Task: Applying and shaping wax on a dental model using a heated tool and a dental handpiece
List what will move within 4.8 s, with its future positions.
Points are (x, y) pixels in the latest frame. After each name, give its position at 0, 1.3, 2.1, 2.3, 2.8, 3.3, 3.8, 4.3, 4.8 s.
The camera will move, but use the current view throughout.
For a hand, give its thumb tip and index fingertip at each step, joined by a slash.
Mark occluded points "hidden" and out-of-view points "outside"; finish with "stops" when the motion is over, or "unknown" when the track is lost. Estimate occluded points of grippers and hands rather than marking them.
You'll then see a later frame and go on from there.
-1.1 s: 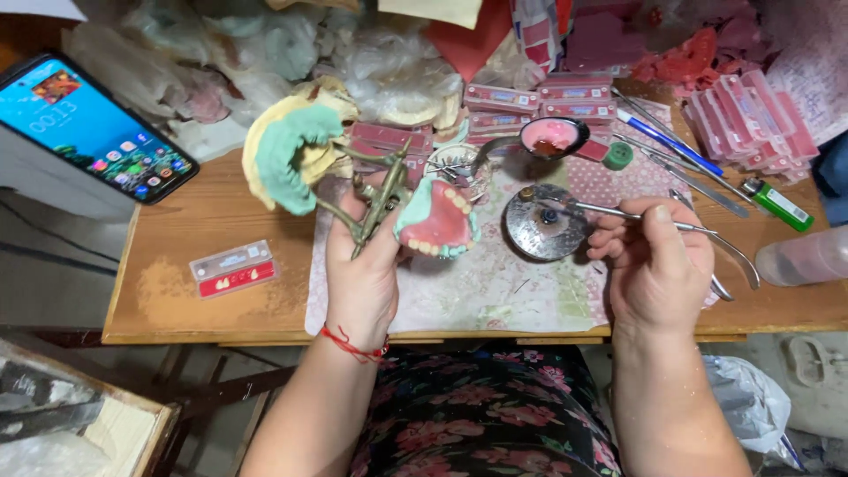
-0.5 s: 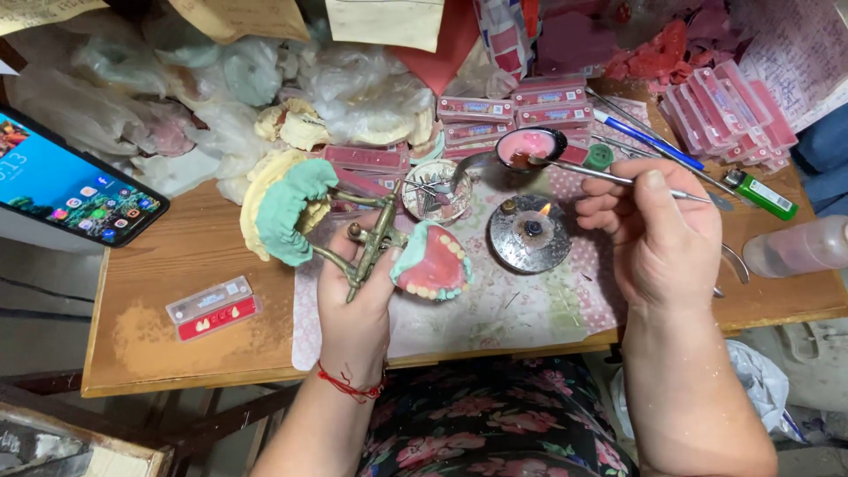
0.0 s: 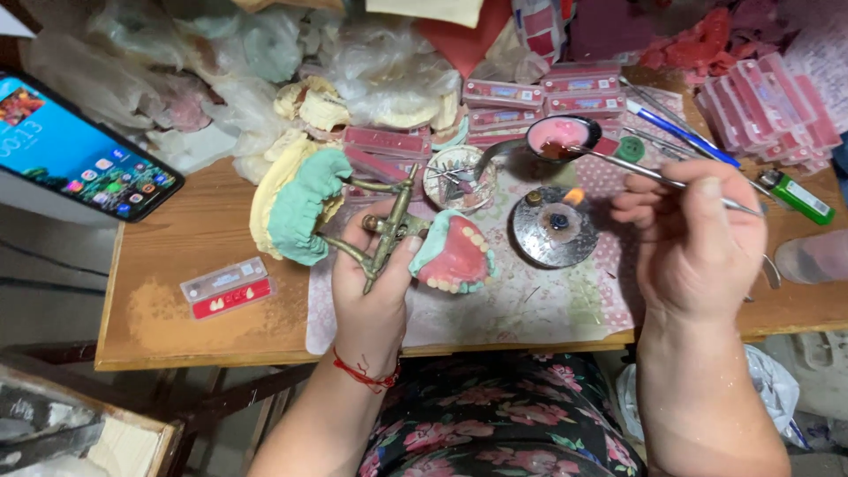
metal wax spatula: (662, 179) (590, 317) (655, 179) (659, 181) (597, 290) (597, 293) (592, 320) (586, 336) (580, 323)
right hand: (699, 177)/(668, 175) (606, 323)/(585, 315) (682, 171)/(650, 168) (688, 175)/(659, 171) (622, 294)/(594, 280) (617, 301)/(593, 287) (605, 327)/(581, 311) (594, 346)/(573, 326) (587, 336)/(570, 318)

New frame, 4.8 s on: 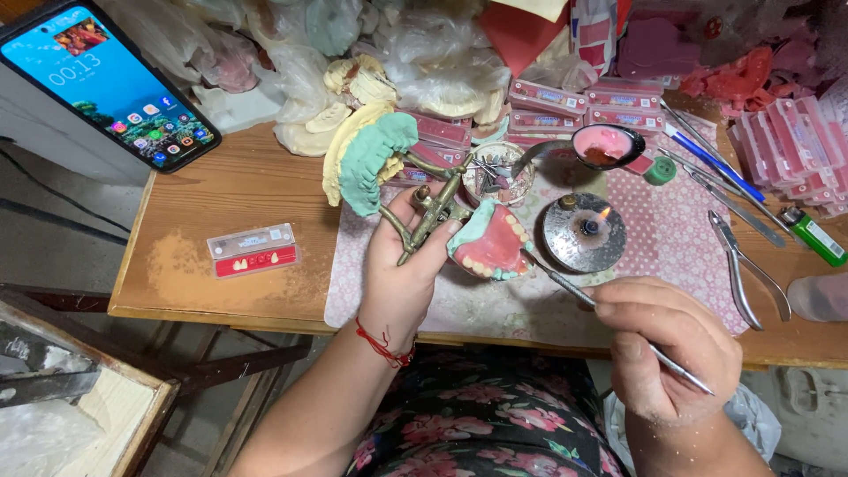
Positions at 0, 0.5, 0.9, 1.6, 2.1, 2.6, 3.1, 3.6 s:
metal wax spatula: (617, 322) (616, 326) (617, 324) (699, 195) (617, 289) (620, 297) stops
right hand: (626, 334)/(606, 317) (627, 336)/(603, 319) (638, 332)/(610, 317) (729, 190)/(697, 187) (650, 293)/(619, 286) (647, 303)/(620, 294) (642, 301)/(615, 291) (644, 307)/(619, 297)

